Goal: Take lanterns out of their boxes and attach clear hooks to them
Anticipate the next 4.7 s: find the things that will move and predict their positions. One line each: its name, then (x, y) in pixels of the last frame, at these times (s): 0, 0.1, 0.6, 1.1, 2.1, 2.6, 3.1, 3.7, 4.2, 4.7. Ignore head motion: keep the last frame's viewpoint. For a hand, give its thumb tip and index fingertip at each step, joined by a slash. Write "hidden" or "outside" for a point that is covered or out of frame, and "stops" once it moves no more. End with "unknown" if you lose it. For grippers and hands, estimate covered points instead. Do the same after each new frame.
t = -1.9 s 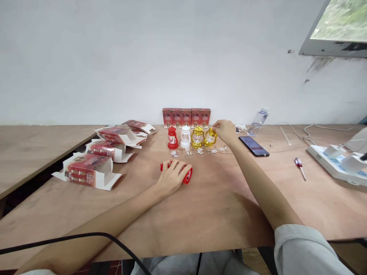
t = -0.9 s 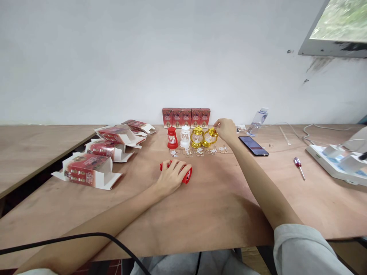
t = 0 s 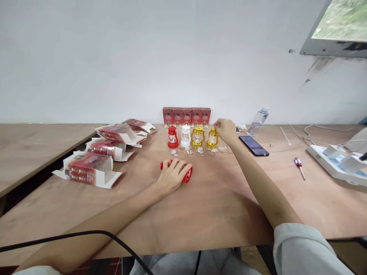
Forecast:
gold lantern: (213, 138) (213, 138) (210, 138) (210, 138) (210, 138) (210, 137) (210, 137) (210, 137) (211, 138) (216, 127)
right hand: (217, 127)/(214, 126) (217, 127)/(214, 126) (215, 128)/(212, 127) (215, 129)/(214, 128) (215, 128)/(213, 127) (216, 127)/(213, 127) (217, 127)/(214, 127) (217, 127)/(214, 125) (213, 128)/(213, 127) (222, 114)/(223, 115)

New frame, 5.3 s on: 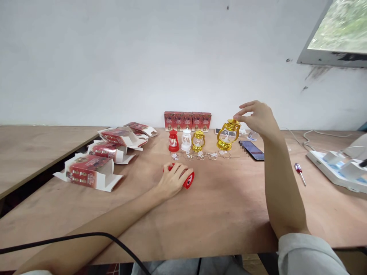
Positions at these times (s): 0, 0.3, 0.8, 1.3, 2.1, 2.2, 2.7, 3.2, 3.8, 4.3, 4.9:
gold lantern: (228, 135) (229, 135) (217, 137) (208, 140) stops
right hand: (234, 115)/(234, 117) (232, 116)/(234, 118) (221, 124)/(221, 125) (211, 129)/(211, 131) (187, 175)/(187, 177) stops

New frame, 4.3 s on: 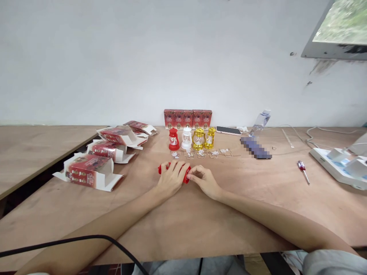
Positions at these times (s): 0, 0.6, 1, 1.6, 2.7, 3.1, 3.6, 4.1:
small silvery disc: hidden hidden hidden hidden (191, 185) (191, 182) (192, 179) (202, 183)
left hand: (185, 171)/(187, 165) (184, 170)/(187, 165) (185, 171)/(187, 165) (185, 171)/(187, 165) (176, 173)/(185, 164) (176, 169)/(184, 163) stops
right hand: (187, 175)/(189, 178) (188, 175)/(189, 177) (187, 175)/(188, 177) (188, 175)/(189, 177) (218, 151)/(218, 151) (188, 187)/(187, 188) (190, 174)/(191, 174) (198, 171)/(191, 170)

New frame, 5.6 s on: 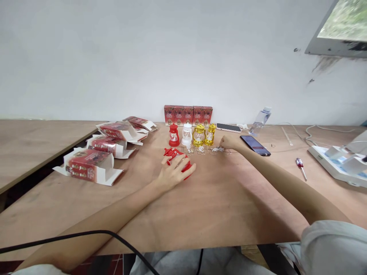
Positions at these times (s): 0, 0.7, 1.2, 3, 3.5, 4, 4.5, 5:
red lantern: (179, 160) (189, 171) (223, 153) (221, 134) stops
red printed cardboard box: (208, 115) (208, 115) (208, 115) (207, 114) (216, 120) (184, 160) (179, 160) (169, 153)
left hand: (186, 166)/(194, 166) (195, 184)/(201, 186) (192, 180)/(202, 180) (189, 178)/(188, 182) (184, 165)/(180, 151) (172, 157)/(175, 157) (162, 149)/(166, 150) (156, 146)/(162, 147)
right hand: (222, 147)/(222, 148) (192, 156)/(189, 152) (219, 148)/(217, 143) (210, 116)/(211, 105) (224, 125)/(233, 109) (203, 161)/(199, 149) (200, 169)/(197, 158) (198, 169)/(191, 161)

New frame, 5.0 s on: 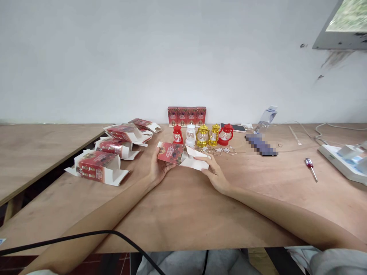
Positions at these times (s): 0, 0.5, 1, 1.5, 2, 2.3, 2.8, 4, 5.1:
red printed cardboard box: (174, 154) (185, 157) (183, 148) (154, 140) (173, 158) (173, 164) (174, 165) (174, 165) (181, 168)
left hand: (160, 147)/(167, 148) (169, 151)/(171, 151) (167, 150)/(164, 145) (157, 138)/(147, 128) (178, 165)/(174, 147) (181, 169)/(179, 156) (182, 171)/(177, 158) (183, 172)/(176, 156) (175, 169)/(181, 167)
right hand: (202, 169)/(195, 162) (200, 164)/(199, 165) (211, 151)/(212, 152) (225, 142)/(226, 144) (225, 148)/(227, 149) (189, 173)/(193, 164) (186, 175)/(196, 166) (190, 177)/(183, 169) (198, 178)/(187, 180)

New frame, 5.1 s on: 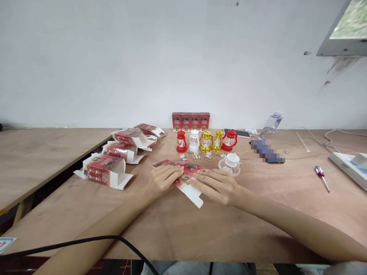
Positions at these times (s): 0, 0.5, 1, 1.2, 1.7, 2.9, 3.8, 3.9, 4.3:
red printed cardboard box: (185, 174) (108, 131) (94, 161) (104, 159) (109, 155) stops
white lantern: (231, 164) (231, 164) (231, 164) (226, 168) (216, 175) (189, 167) (187, 170) (187, 170) (187, 174)
left hand: (178, 174)/(184, 173) (113, 135)/(76, 130) (102, 157)/(66, 164) (102, 154)/(71, 159) (130, 156)/(111, 143) (186, 171)/(181, 166) (183, 169)/(178, 167) (182, 168)/(178, 167) (178, 165)/(176, 174)
right hand: (202, 185)/(191, 186) (223, 166)/(220, 167) (223, 168)/(224, 144) (223, 180)/(217, 153) (219, 178)/(215, 163) (206, 175)/(206, 180) (204, 174)/(210, 182) (206, 171)/(211, 180) (203, 170)/(205, 179)

